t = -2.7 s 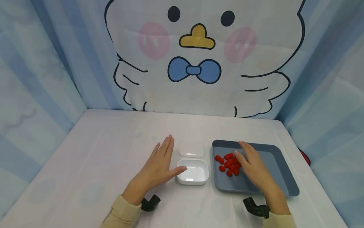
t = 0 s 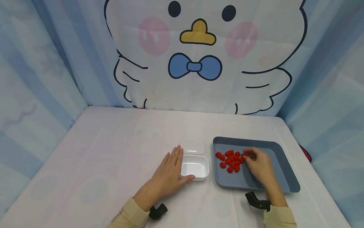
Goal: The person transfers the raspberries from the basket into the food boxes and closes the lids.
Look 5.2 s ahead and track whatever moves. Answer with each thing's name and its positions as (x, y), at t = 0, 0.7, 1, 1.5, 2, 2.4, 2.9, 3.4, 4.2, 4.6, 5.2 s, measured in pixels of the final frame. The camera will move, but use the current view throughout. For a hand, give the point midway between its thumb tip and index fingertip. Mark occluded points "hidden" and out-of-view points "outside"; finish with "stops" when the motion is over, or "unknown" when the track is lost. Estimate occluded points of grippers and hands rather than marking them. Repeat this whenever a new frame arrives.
red raspberry: (243, 156) (243, 152) (241, 150) (233, 147) (223, 147) (217, 149) (208, 153) (198, 158) (194, 162) stops
right hand: (244, 153) (243, 148) (241, 147) (234, 144) (224, 145) (217, 147) (208, 151) (198, 157) (194, 161) stops

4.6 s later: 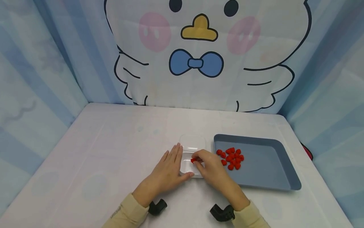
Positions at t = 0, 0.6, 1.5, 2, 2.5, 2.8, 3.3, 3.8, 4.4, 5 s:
right hand: (193, 160) (193, 160) (211, 147) (224, 143) (233, 142) (235, 143) (240, 145) stops

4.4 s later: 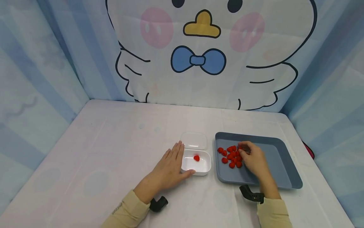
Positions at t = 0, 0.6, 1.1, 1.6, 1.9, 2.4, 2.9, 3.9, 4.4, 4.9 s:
red raspberry: (240, 151) (241, 150) (241, 149) (241, 147) (239, 146) (235, 145) (230, 145) (212, 149) (202, 154) (196, 158)
right hand: (239, 146) (241, 145) (242, 144) (241, 142) (239, 141) (235, 140) (230, 140) (213, 147) (203, 151) (196, 156)

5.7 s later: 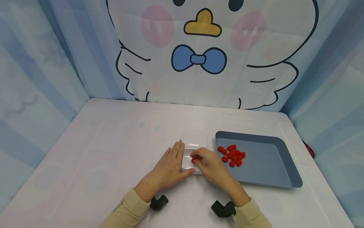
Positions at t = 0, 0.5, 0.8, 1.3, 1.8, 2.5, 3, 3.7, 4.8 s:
right hand: (193, 158) (194, 157) (197, 154) (207, 148) (221, 142) (238, 139) (244, 141) (245, 147) (243, 151)

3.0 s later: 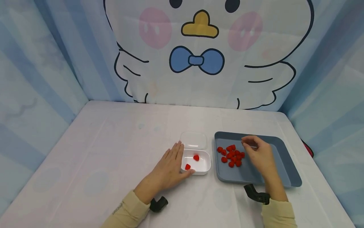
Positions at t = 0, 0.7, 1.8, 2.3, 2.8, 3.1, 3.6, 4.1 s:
red raspberry: (242, 155) (242, 155) (243, 155) (244, 153) (245, 149) (245, 148) (242, 146) (240, 145)
right hand: (243, 141) (244, 147) (242, 151) (243, 148) (244, 145) (243, 145) (240, 145) (239, 145)

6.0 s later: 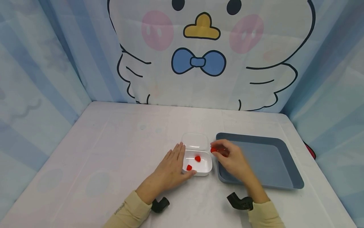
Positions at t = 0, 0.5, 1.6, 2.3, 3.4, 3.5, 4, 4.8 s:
red raspberry: (214, 150) (202, 153) (194, 161) stops
right hand: (212, 149) (201, 153) (193, 159) (206, 149) (230, 141) (232, 141) (239, 141) (241, 144)

